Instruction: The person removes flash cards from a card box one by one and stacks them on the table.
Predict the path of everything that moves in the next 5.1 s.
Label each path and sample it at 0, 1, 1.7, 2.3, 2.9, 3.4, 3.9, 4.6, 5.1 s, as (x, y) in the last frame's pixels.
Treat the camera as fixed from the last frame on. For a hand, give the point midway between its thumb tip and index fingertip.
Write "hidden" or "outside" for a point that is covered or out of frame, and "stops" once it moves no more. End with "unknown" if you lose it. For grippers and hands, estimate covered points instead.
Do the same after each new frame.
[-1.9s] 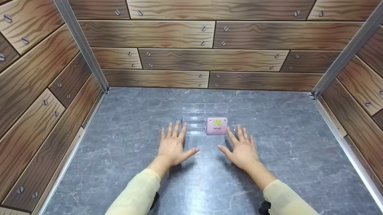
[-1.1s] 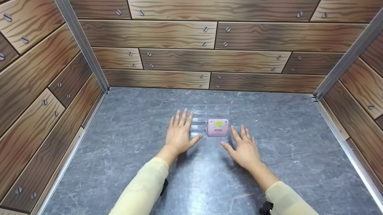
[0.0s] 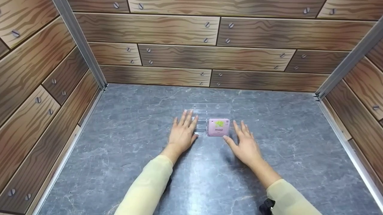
right hand: (234, 131) (233, 125) (229, 125) (228, 125) (232, 123) stops

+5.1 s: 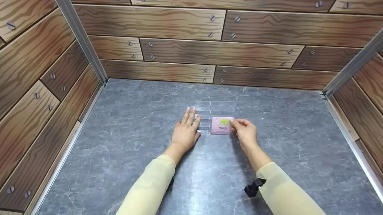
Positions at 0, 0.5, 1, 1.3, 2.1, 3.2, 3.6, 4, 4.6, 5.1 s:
pink "map" flash card: (223, 125) (224, 125) (224, 124) (226, 123) (228, 120) (235, 120) (240, 121) (247, 123) (252, 129) (250, 131)
right hand: (236, 124) (238, 123) (238, 123) (239, 123) (243, 122) (251, 121) (256, 122) (262, 123) (265, 128) (263, 129)

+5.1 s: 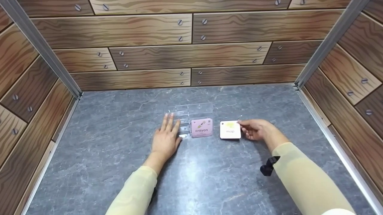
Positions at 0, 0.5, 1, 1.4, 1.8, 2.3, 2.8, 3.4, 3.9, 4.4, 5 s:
right hand: (242, 126) (240, 128) (241, 128) (241, 127) (241, 127) (240, 126) (242, 126) (243, 125) (242, 121) (235, 120) (224, 121)

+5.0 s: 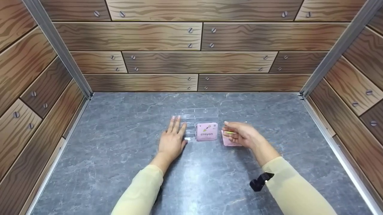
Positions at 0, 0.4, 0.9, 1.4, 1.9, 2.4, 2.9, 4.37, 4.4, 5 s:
right hand: (229, 126) (225, 127) (222, 127) (220, 128) (220, 128) (219, 128) (219, 128) stops

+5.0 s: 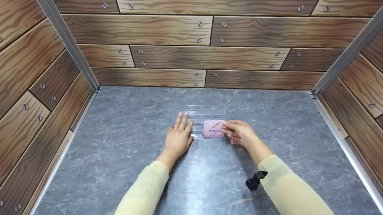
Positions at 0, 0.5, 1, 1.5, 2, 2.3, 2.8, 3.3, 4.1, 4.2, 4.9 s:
pink "crayon" flash card: (215, 128) (215, 128) (215, 129) (216, 128) (216, 127) (216, 126) (216, 124) (218, 121) (230, 119) (232, 119) (243, 124)
right hand: (229, 126) (229, 125) (230, 125) (231, 125) (231, 124) (230, 123) (231, 122) (233, 119) (245, 117) (248, 117) (259, 122)

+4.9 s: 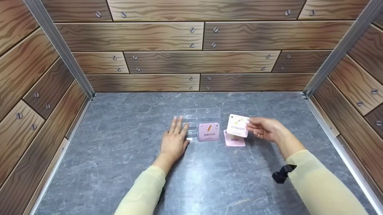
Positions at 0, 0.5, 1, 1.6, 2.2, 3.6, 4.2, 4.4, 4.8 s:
pink "crayon" flash card: (238, 125) (237, 130) (236, 132) (236, 135) stops
right hand: (252, 123) (251, 127) (250, 130) (248, 132) stops

